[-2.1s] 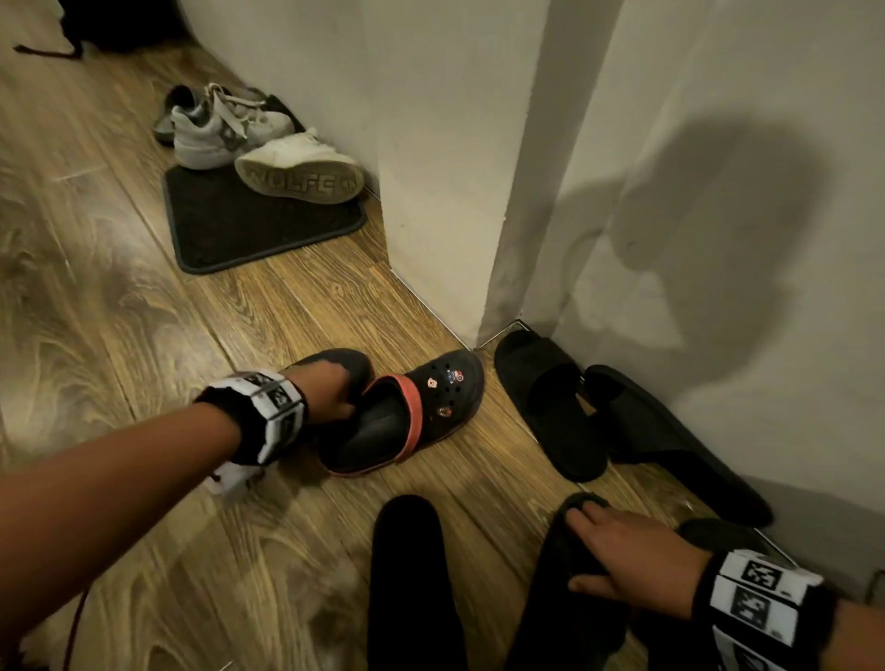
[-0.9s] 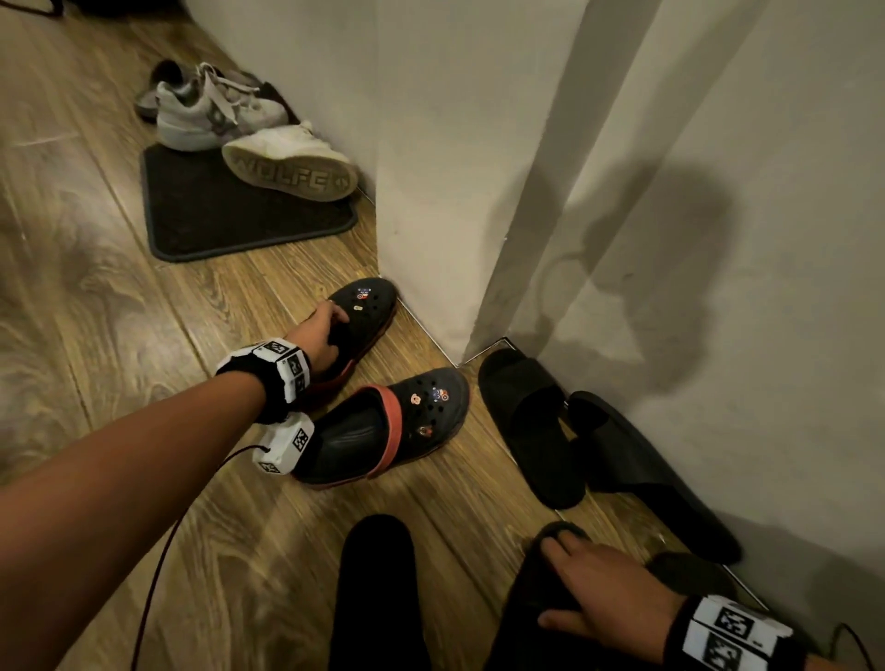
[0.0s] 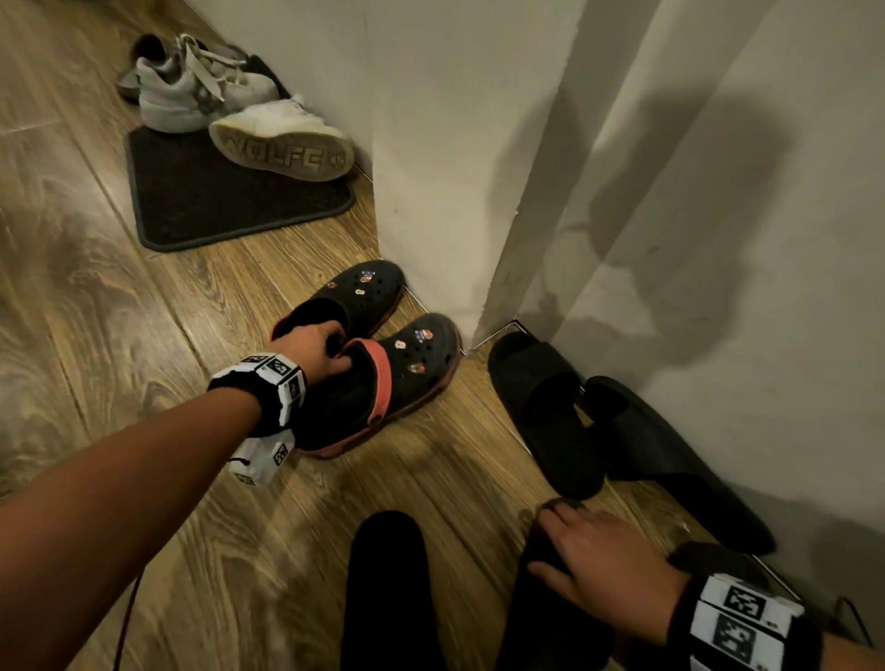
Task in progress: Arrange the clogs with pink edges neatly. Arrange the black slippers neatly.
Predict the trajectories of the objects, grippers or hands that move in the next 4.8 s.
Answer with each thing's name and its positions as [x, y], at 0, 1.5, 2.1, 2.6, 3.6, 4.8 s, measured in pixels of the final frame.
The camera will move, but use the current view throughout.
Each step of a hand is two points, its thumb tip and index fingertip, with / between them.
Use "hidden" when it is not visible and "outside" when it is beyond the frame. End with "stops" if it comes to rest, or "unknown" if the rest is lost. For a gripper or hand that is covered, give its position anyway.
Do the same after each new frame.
black slipper: [391, 598] outside outside [465, 579] [481, 576] [626, 669]
black slipper: [673, 461] [673, 461] [673, 461] [673, 461] [673, 461] [565, 431]
left hand: [351, 361]/[339, 344] [419, 640]/[423, 540] [451, 665]/[423, 624] [440, 588]/[443, 568] [461, 505]/[468, 475] [572, 428]/[570, 337]
right hand: [526, 561]/[536, 527] outside outside outside outside outside/[666, 659]

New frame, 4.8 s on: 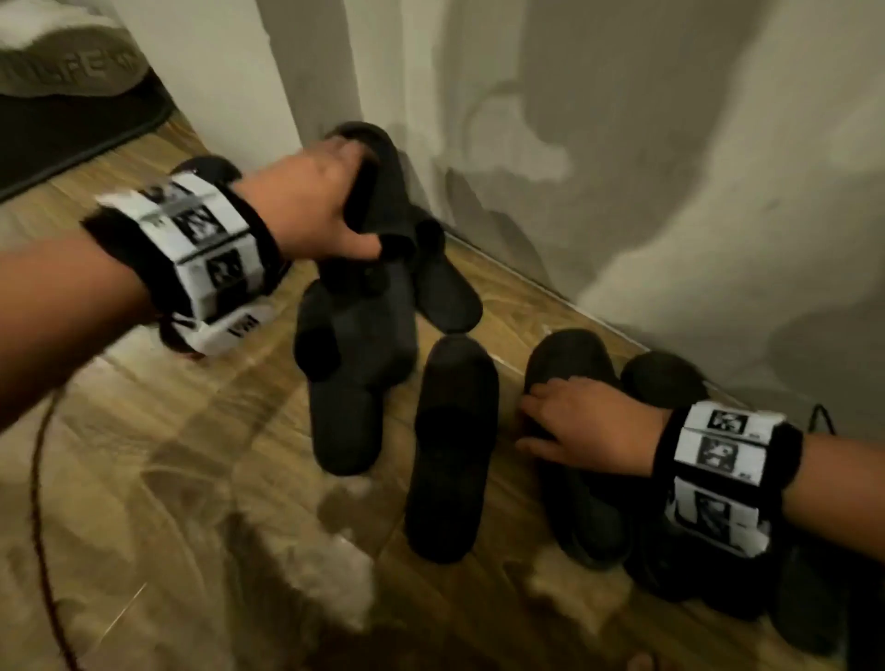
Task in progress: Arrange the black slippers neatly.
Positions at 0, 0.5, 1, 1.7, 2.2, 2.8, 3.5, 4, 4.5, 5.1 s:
black slipper: [340, 394] [340, 394] [340, 394] [340, 394] [340, 394] [340, 394] [340, 394] [340, 394] [202, 433] [221, 426]
black slipper: [451, 447] [451, 447] [468, 452] [486, 416] [488, 426] [490, 427] [493, 368] [488, 366] [467, 350] [467, 350]
black slipper: [376, 249] [356, 334] [387, 450] [404, 415] [381, 439] [373, 473] [425, 354] [429, 335] [430, 325] [430, 325]
black slipper: [440, 277] [440, 277] [440, 277] [440, 277] [351, 288] [314, 309] stops
left hand: [382, 245]/[365, 161] [345, 358]/[368, 285] [391, 403]/[406, 355] [423, 324]/[434, 286] [323, 278]/[309, 263] [385, 456]/[382, 389] [441, 311]/[462, 281] [422, 318]/[428, 279] [237, 395]/[222, 345] [175, 336]/[182, 285]
right hand: [518, 445]/[527, 418] [487, 455]/[497, 413] [496, 430]/[495, 394] [516, 397]/[522, 364] [513, 404]/[520, 374] [515, 405]/[522, 374] [524, 348]/[544, 330] [508, 334]/[532, 318] [437, 371]/[447, 344] [425, 402]/[435, 380]

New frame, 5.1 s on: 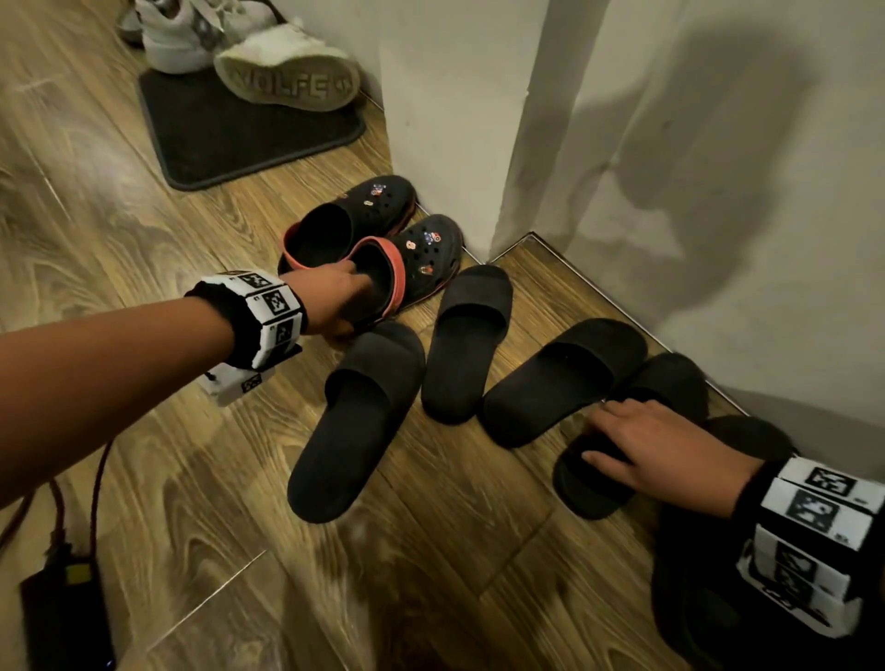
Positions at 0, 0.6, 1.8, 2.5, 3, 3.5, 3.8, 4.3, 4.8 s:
black clog with pink edge: [346, 224] [358, 216] [299, 209] stops
black clog with pink edge: [396, 273] [395, 275] [350, 230] [342, 241] stops
black slipper: [355, 419] [355, 419] [355, 419] [285, 459] [289, 398] [467, 369] [468, 353] [469, 349] [454, 339]
black slipper: [466, 343] [466, 343] [466, 343] [420, 318] [411, 278] [411, 278] [411, 278] [424, 295] [430, 278]
left hand: [351, 330]/[365, 286] [365, 258]/[339, 243] [360, 287]/[347, 261] [295, 404]/[328, 369] [292, 332]/[323, 294] [471, 311]/[485, 293] [463, 299]/[476, 283] [432, 339]/[404, 312] [436, 316]/[420, 290]
right hand: [578, 455]/[583, 433] [577, 457]/[574, 439] [478, 379]/[483, 368] [425, 335]/[439, 324] [420, 407]/[411, 393] [502, 421]/[507, 422] [507, 413]/[509, 406] [541, 412]/[538, 397] [538, 409]/[537, 392]

